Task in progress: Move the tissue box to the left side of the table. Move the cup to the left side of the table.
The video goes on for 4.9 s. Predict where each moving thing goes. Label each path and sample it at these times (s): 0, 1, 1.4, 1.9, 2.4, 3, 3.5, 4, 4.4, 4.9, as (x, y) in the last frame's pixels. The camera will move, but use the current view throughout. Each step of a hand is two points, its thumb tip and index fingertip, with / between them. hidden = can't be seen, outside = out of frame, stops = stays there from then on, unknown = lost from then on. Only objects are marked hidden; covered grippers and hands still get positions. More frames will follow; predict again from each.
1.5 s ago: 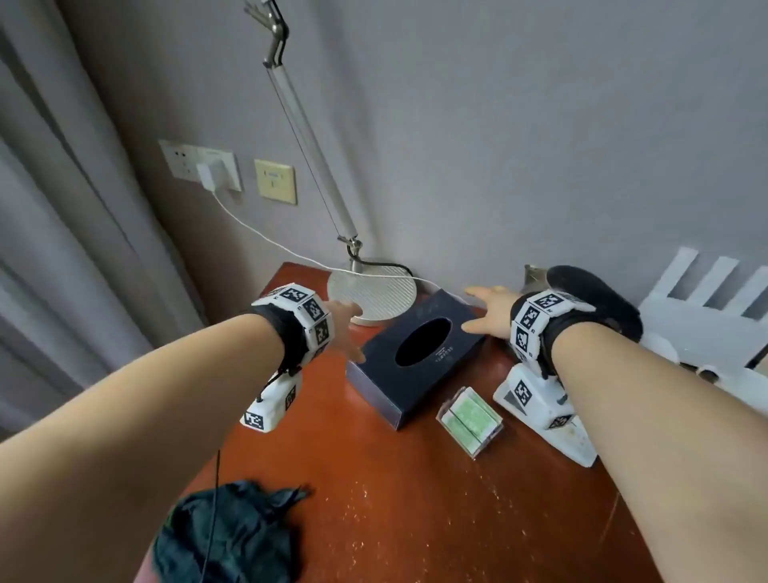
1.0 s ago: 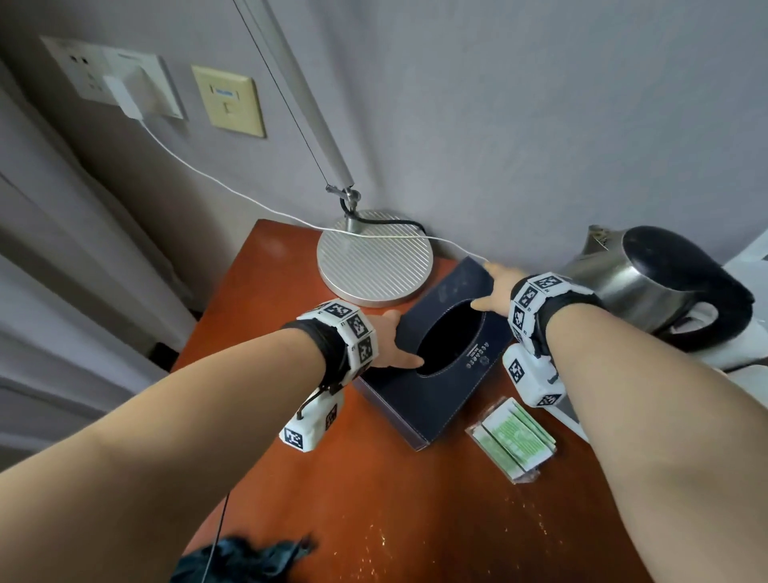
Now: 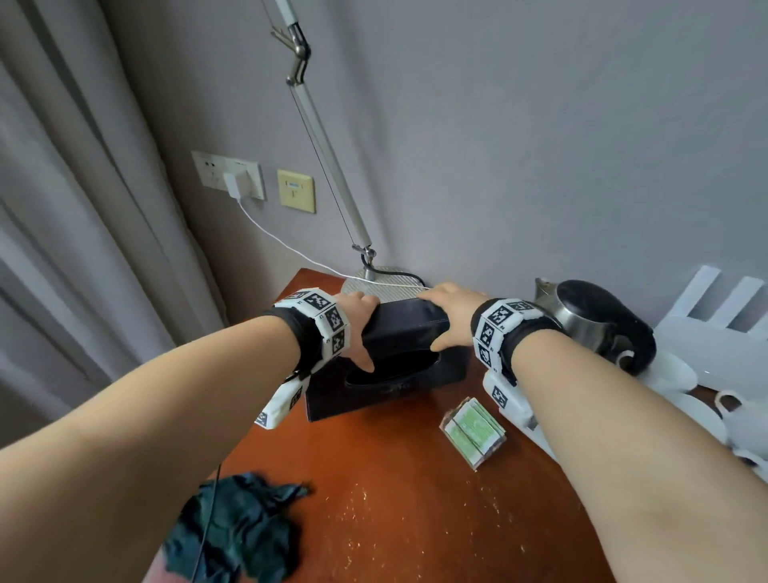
dark blue tissue box: (390, 357) (325, 321) (338, 320) (334, 315) (337, 307) (326, 309) stops
white cup: hidden (616, 429) (616, 429) (616, 429) (616, 429) (616, 429) (616, 429) (628, 436) (625, 436) (658, 445)
white cup: hidden hidden hidden hidden outside outside outside (756, 490) (748, 490) outside
left hand: (372, 369)/(372, 305) (275, 292)/(289, 265) (279, 284)/(308, 262) (279, 284)/(313, 267) (305, 303)/(319, 261) (423, 388)/(461, 317) (631, 475)/(659, 406) (650, 458)/(649, 396) (639, 457)/(642, 406) (674, 473)/(680, 409)
right hand: (428, 349)/(418, 291) (322, 326)/(352, 291) (339, 328)/(348, 289) (338, 317)/(340, 281) (340, 319)/(351, 275) (471, 398)/(490, 337) (728, 500)/(722, 432) outside outside outside

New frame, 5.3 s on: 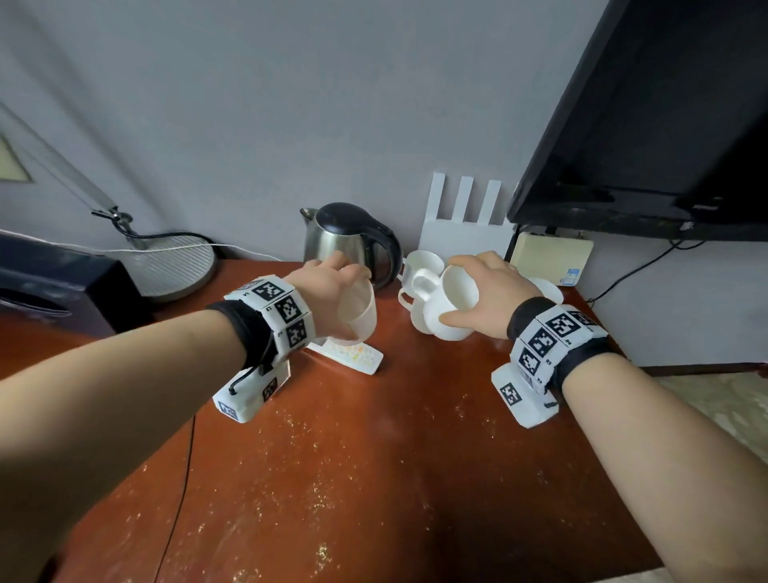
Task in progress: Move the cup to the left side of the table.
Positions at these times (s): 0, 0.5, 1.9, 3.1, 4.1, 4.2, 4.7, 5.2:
white cup: (355, 313) (114, 337) outside outside stops
white cup: (451, 303) (250, 321) (41, 354) (17, 331) stops
white cup: (421, 313) (421, 313) (421, 313) (421, 313) (421, 313) (421, 313) (441, 304) (442, 312)
left hand: (357, 335)/(368, 271) (102, 365)/(132, 282) outside outside (401, 319)/(401, 273) (420, 319)/(418, 276) (462, 311)/(442, 279) (455, 319)/(460, 281)
right hand: (443, 316)/(446, 259) (196, 347)/(206, 271) (11, 373)/(30, 306) (9, 357)/(38, 293) (470, 321)/(468, 285) (492, 316)/(489, 282) (489, 294)/(488, 260) (488, 301)/(483, 264)

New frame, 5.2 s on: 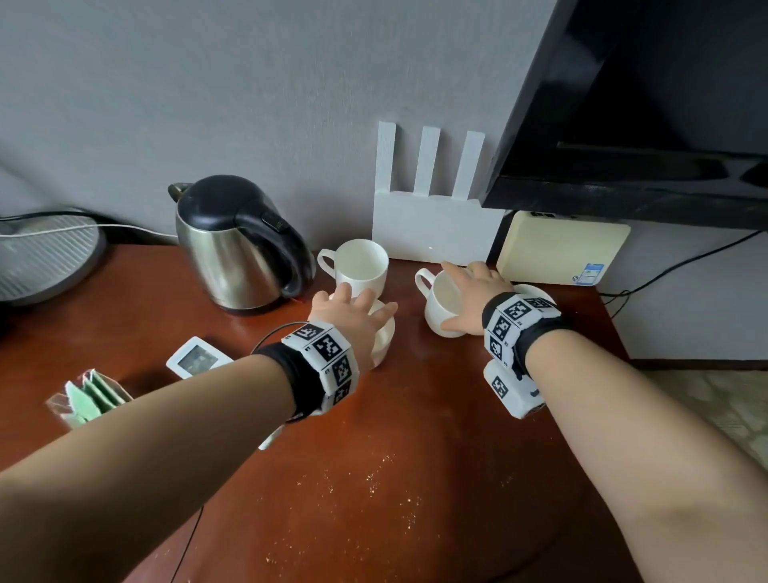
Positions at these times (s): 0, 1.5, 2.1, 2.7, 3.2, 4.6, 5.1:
white cup: (377, 332) outside outside outside outside outside hidden
white cup: (446, 303) outside outside outside outside outside outside
left hand: (380, 353)/(398, 294) outside outside outside outside outside (140, 508)/(169, 378)
right hand: (440, 323)/(445, 263) outside outside outside outside outside (268, 509)/(310, 406)

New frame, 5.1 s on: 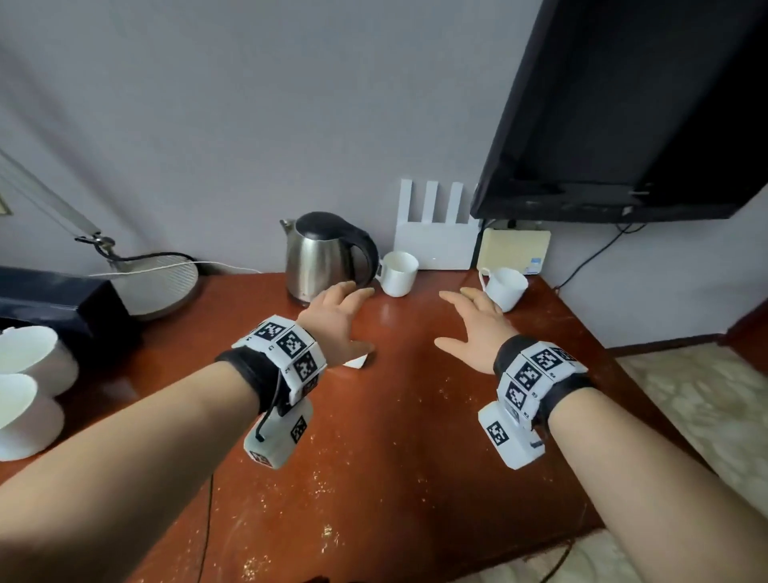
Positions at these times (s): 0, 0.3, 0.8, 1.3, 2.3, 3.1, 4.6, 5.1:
white cup: (398, 273) (398, 273) (393, 265) (393, 273) (423, 290) (339, 316) outside outside
white cup: (505, 287) (505, 287) (502, 285) (497, 288) (505, 288) (415, 314) outside outside
left hand: (374, 343)/(371, 283) (411, 319)/(410, 273) (438, 287)/(424, 254) (429, 278)/(417, 258) (441, 298)/(436, 267) (353, 339)/(353, 276) outside outside
right hand: (435, 336)/(440, 292) (488, 308)/(490, 280) (504, 290)/(502, 260) (497, 294)/(491, 263) (511, 295)/(498, 268) (414, 332)/(407, 273) outside outside

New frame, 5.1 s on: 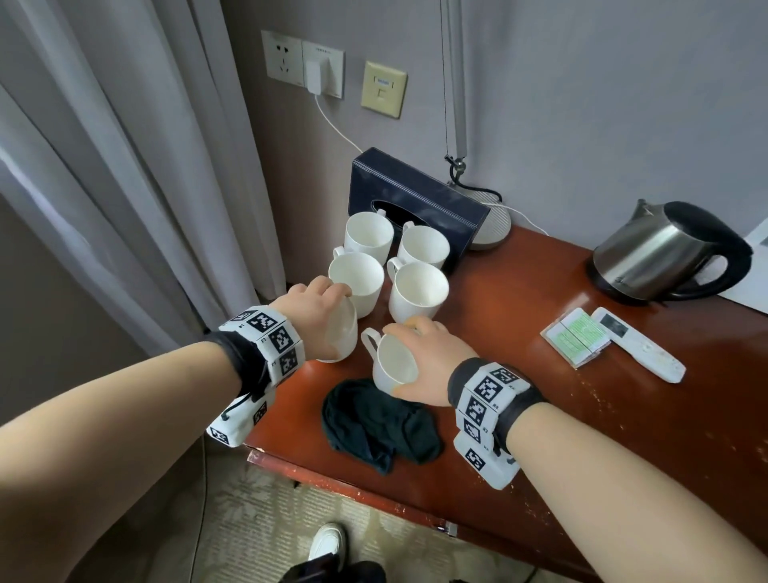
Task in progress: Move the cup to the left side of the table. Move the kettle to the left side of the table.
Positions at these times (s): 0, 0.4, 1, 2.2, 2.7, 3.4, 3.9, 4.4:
white cup: (338, 328) (341, 335) (346, 343) hidden hidden (329, 327) stops
white cup: (395, 363) (398, 347) (408, 337) stops
steel kettle with black handle: (662, 252) (662, 252) (662, 252) (662, 252) (660, 250) (592, 209) (540, 240) (548, 256)
left hand: (339, 350)/(348, 288) (342, 352)/(348, 293) (384, 340)/(377, 276) (667, 251)/(656, 205) (652, 240)/(643, 191) (595, 207)/(566, 176) (550, 242)/(517, 205) (558, 255)/(522, 223)
right hand: (393, 386)/(383, 326) (393, 364)/(391, 308) (436, 357)/(441, 302) outside (715, 255)/(716, 233) (653, 205)/(644, 180) (594, 229)/(581, 205) (605, 244)/(590, 219)

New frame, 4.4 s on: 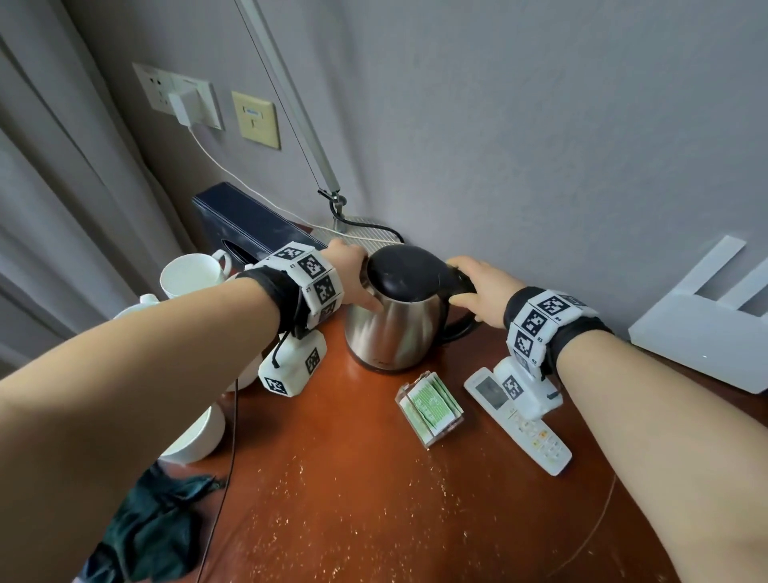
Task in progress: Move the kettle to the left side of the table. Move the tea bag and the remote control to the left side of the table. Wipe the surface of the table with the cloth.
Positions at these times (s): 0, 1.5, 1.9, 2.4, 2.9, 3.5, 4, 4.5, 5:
clear holder of green tea bags: (430, 409) (371, 406) (301, 430) (301, 411) (292, 403) (283, 395) stops
white remote control: (518, 422) (508, 407) (416, 396) (360, 378) (349, 374) (350, 380) stops
dark teal cloth: (150, 529) (150, 529) (150, 529) (150, 529) (150, 529) (150, 529) (150, 529) (171, 518) (347, 495)
left hand: (384, 311)/(360, 269) (367, 436)/(381, 364) (290, 457)/(329, 379) (285, 422)/(324, 377) (278, 429)/(310, 375) (228, 508)/(255, 432) (76, 578)/(121, 485) (55, 580)/(91, 462) outside/(173, 477)
right hand: (451, 298)/(443, 265) (532, 454)/(537, 407) (449, 439)/(450, 390) (375, 407)/(388, 370) (372, 407)/(379, 370) (357, 481)/(356, 437) (174, 555)/(194, 494) outside/(125, 535) (317, 527)/(339, 488)

